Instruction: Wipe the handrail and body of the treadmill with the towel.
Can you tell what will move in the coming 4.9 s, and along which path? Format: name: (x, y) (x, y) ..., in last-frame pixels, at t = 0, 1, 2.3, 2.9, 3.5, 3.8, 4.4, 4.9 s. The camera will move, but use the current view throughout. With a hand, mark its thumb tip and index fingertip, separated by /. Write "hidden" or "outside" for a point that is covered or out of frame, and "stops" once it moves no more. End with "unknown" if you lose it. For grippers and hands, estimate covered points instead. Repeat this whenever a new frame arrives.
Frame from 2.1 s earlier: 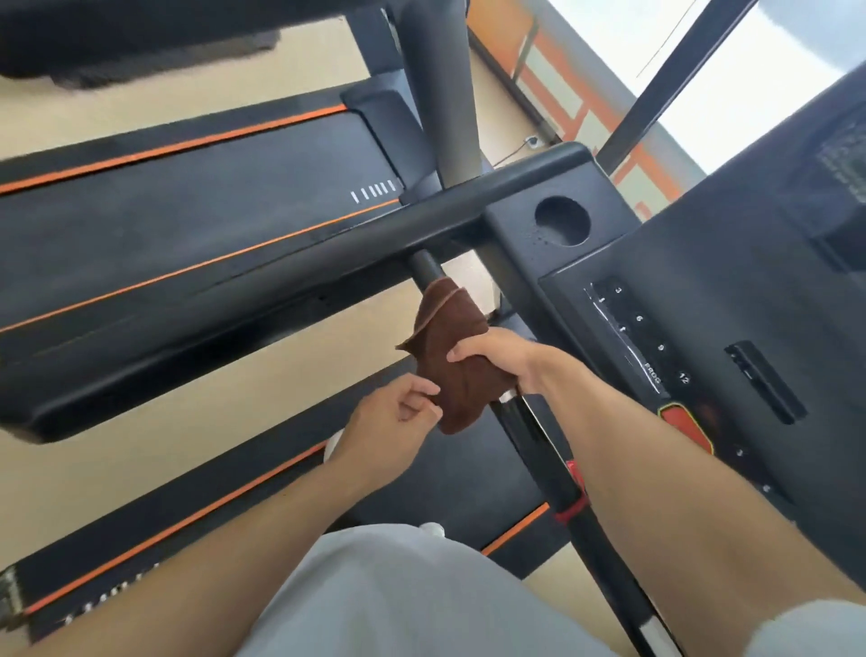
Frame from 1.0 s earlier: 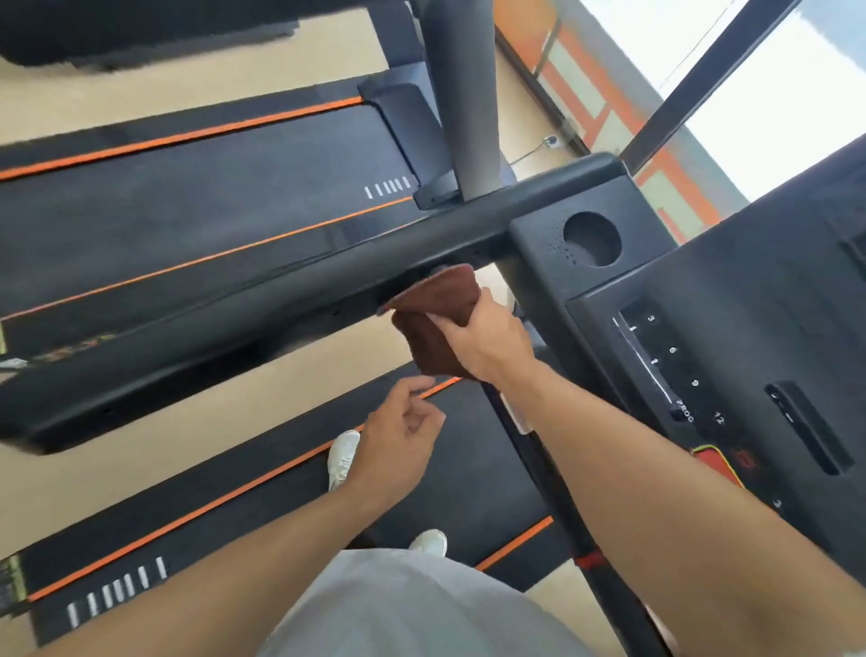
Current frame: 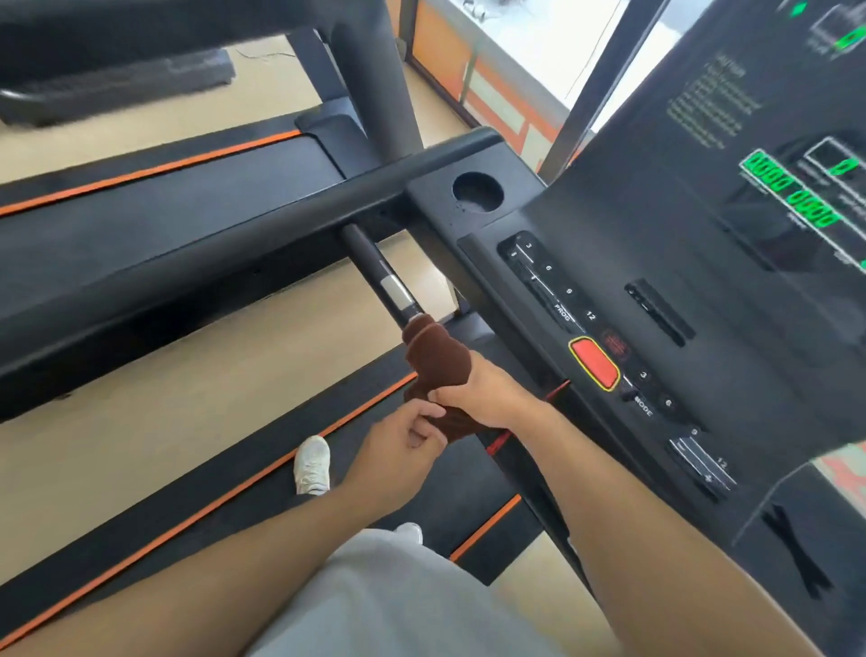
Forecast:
brown towel: (438, 368) (428, 257) (458, 178) (466, 205) (436, 174) (464, 182) (371, 172) (310, 237)
left hand: (438, 436)/(442, 416) (421, 254)/(434, 239) (402, 188)/(404, 158) (398, 198)/(402, 179) (388, 192)/(394, 171) (359, 184)/(366, 168) (259, 165)/(263, 145) (215, 236)/(220, 219)
right hand: (426, 393)/(445, 371) (437, 229)/(435, 245) (422, 194)/(458, 180) (441, 209)/(464, 198) (392, 198)/(419, 176) (459, 135)/(492, 125) (356, 153)/(364, 175) (280, 205)/(289, 204)

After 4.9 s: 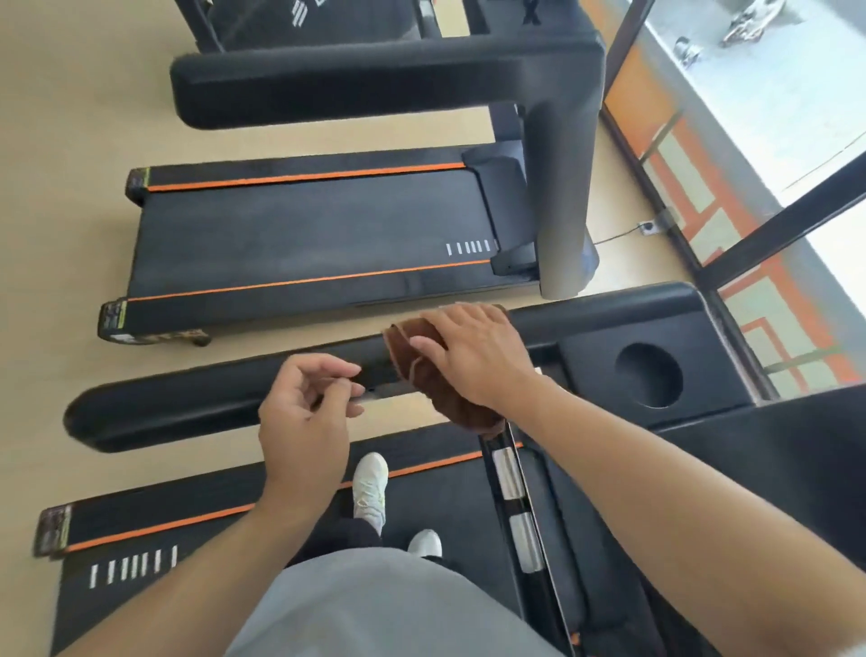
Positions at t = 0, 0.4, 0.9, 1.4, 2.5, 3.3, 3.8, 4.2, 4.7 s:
brown towel: (436, 373) (500, 356) (222, 401) (97, 425) (81, 425) (101, 421) outside (121, 416) (107, 440)
left hand: (339, 383)/(350, 373) (325, 442)/(331, 432) (145, 461)/(147, 455) outside outside/(17, 428) (95, 445)/(73, 436) outside (49, 514)/(64, 523) outside
right hand: (417, 337)/(427, 323) (484, 370)/(485, 305) (197, 421)/(225, 355) (63, 442)/(71, 426) (75, 457)/(71, 407) (91, 408)/(80, 391) outside (211, 421)/(168, 455) (60, 447)/(80, 424)

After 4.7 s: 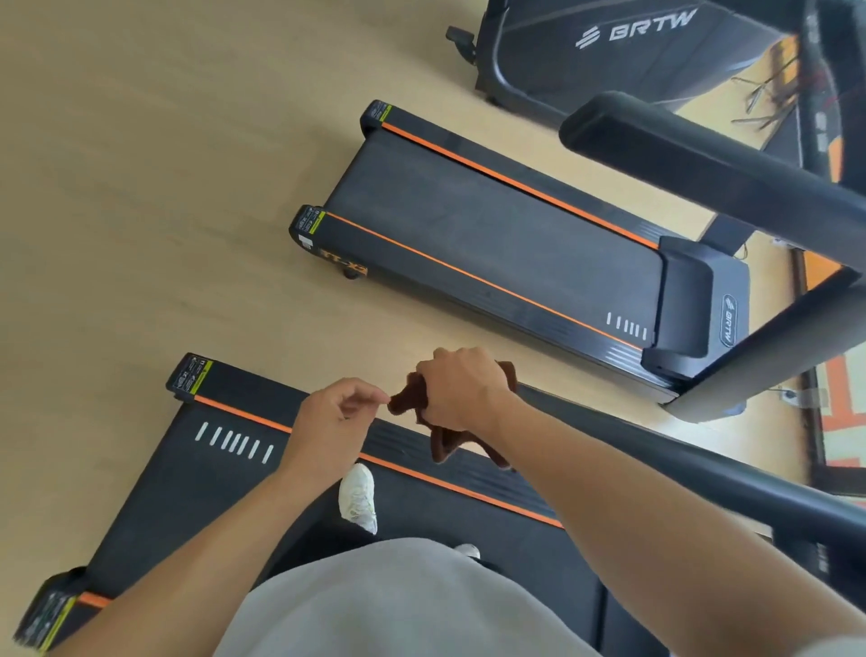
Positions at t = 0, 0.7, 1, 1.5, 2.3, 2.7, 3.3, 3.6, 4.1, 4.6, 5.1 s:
brown towel: (453, 413) (643, 465) (798, 528) (731, 490) outside (724, 489) (475, 394) (465, 393) (355, 301) (472, 199) (557, 163)
left hand: (375, 402)/(390, 404) (634, 458)/(648, 448) (740, 530)/(762, 524) (688, 508)/(709, 495) (783, 568)/(820, 575) (693, 508)/(706, 511) (435, 446)/(444, 446) (324, 379)/(332, 386) (334, 269)/(371, 295) (473, 195)/(480, 190) (562, 139)/(578, 146)
right hand: (420, 399)/(427, 381) (635, 493)/(654, 424) (836, 535)/(820, 483) (731, 505)/(722, 452) outside (737, 475)/(720, 448) (448, 398)/(463, 375) (430, 383)/(431, 373) (309, 335)/(325, 296) (490, 188)/(484, 196) (550, 177)/(582, 156)

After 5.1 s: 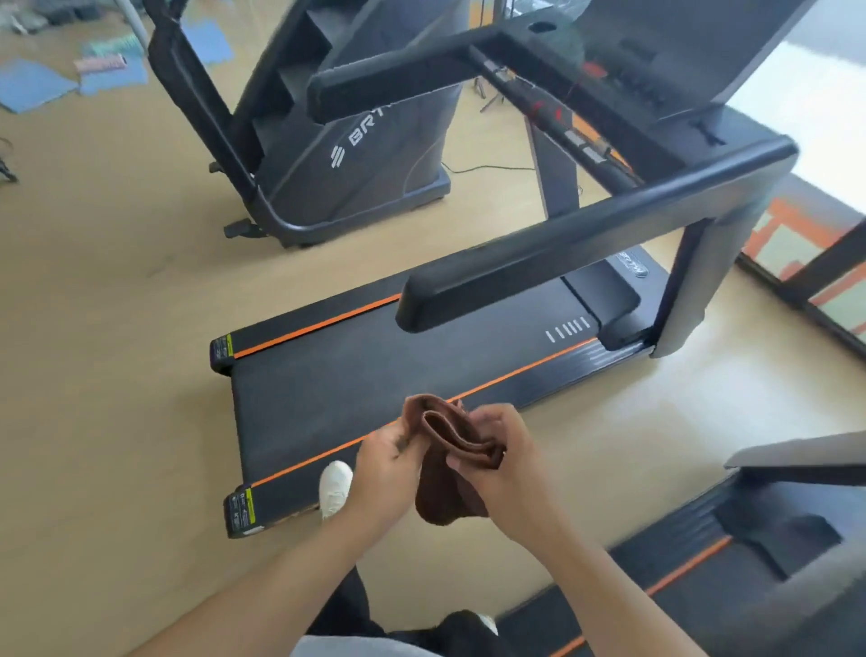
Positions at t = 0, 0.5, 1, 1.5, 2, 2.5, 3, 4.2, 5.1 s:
brown towel: (451, 454) (373, 246) (444, 272) (601, 215) (558, 219) (427, 274) (480, 249) (533, 228) (434, 267)
left hand: (431, 422)/(453, 418) (358, 261)/(370, 275) (452, 255)/(460, 259) (589, 190)/(591, 229) (565, 221)/(571, 207) (413, 280)/(436, 277) (448, 261)/(456, 267) (523, 239)/(547, 213) (417, 266)/(425, 262)
right hand: (454, 461)/(469, 433) (388, 218)/(409, 210) (447, 253)/(467, 270) (592, 196)/(625, 223) (570, 219)/(549, 221) (418, 262)/(436, 270) (460, 252)/(509, 238) (548, 243)/(529, 238) (418, 275)/(469, 268)

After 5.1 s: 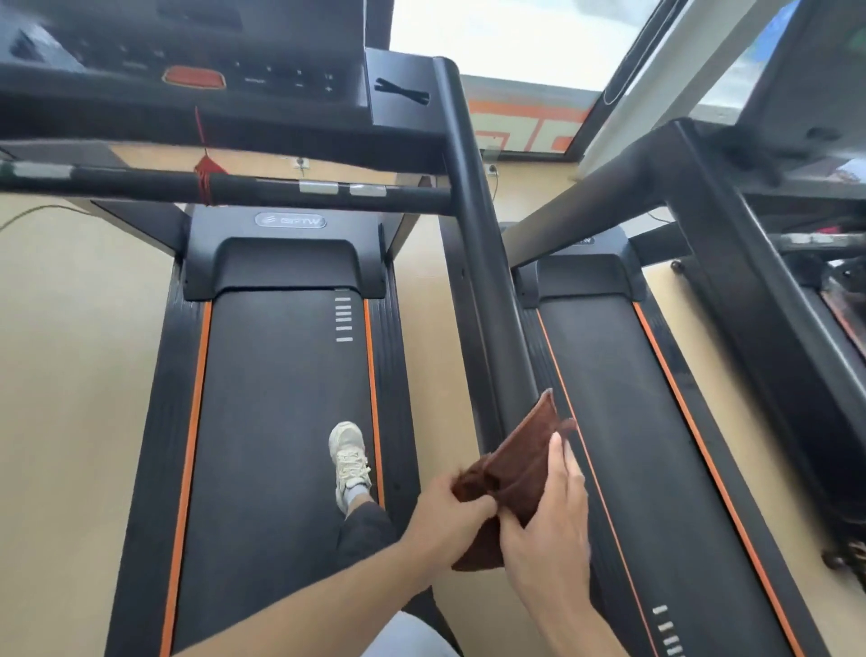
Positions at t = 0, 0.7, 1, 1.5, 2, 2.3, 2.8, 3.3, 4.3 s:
brown towel: (511, 477) (431, 189) (360, 200) (216, 213) (350, 219) (287, 207) (262, 221) (245, 203) (255, 200)
left hand: (494, 502)/(495, 489) (406, 206)/(400, 215) (343, 204)/(344, 218) (186, 215)/(198, 234) (222, 184)/(213, 184) (194, 173)/(194, 164) (189, 175)/(199, 167) (190, 171)/(195, 166) (204, 189)/(189, 160)
right hand: (501, 504)/(557, 433) (421, 186)/(403, 171) (359, 178)/(364, 193) (176, 174)/(205, 170) (364, 225)/(364, 202) (280, 215)/(296, 195) (217, 216)/(226, 213) (267, 211)/(261, 189) (272, 232)/(248, 171)

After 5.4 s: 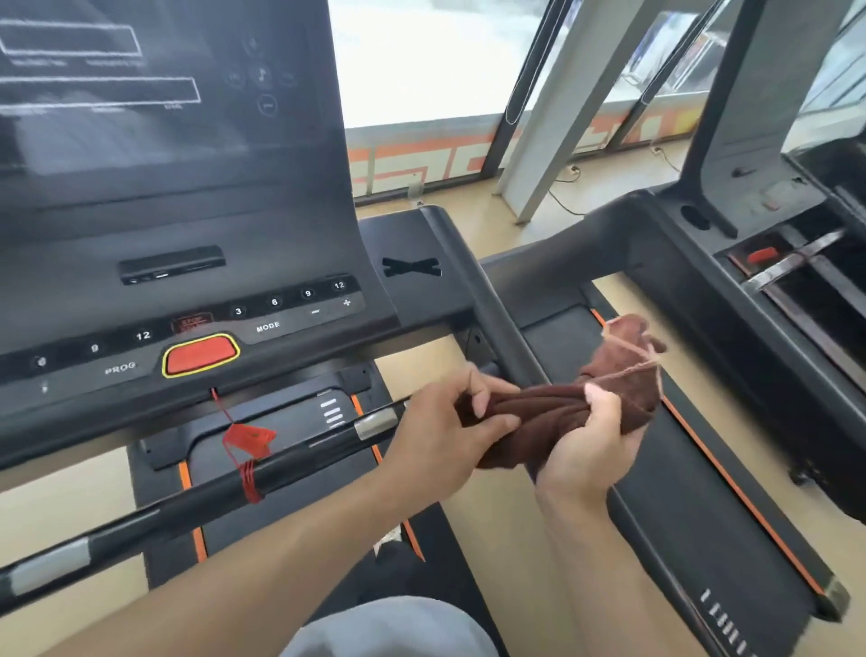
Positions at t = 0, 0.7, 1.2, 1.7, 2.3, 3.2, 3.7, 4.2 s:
brown towel: (575, 404) (410, 278) (437, 272) (441, 316) (39, 612) outside (152, 551) (118, 515)
left hand: (504, 422)/(477, 417) (394, 321)/(408, 292) (404, 322)/(416, 298) (410, 363)/(408, 353) (58, 639)/outside outside (119, 610)/(110, 607) (118, 598)/(107, 592)
right hand: (593, 385)/(615, 362) (375, 224)/(370, 211) (410, 219)/(419, 203) (446, 331)/(435, 321) (61, 574)/(34, 544) outside (129, 578)/(165, 568) (184, 517)/(132, 501)

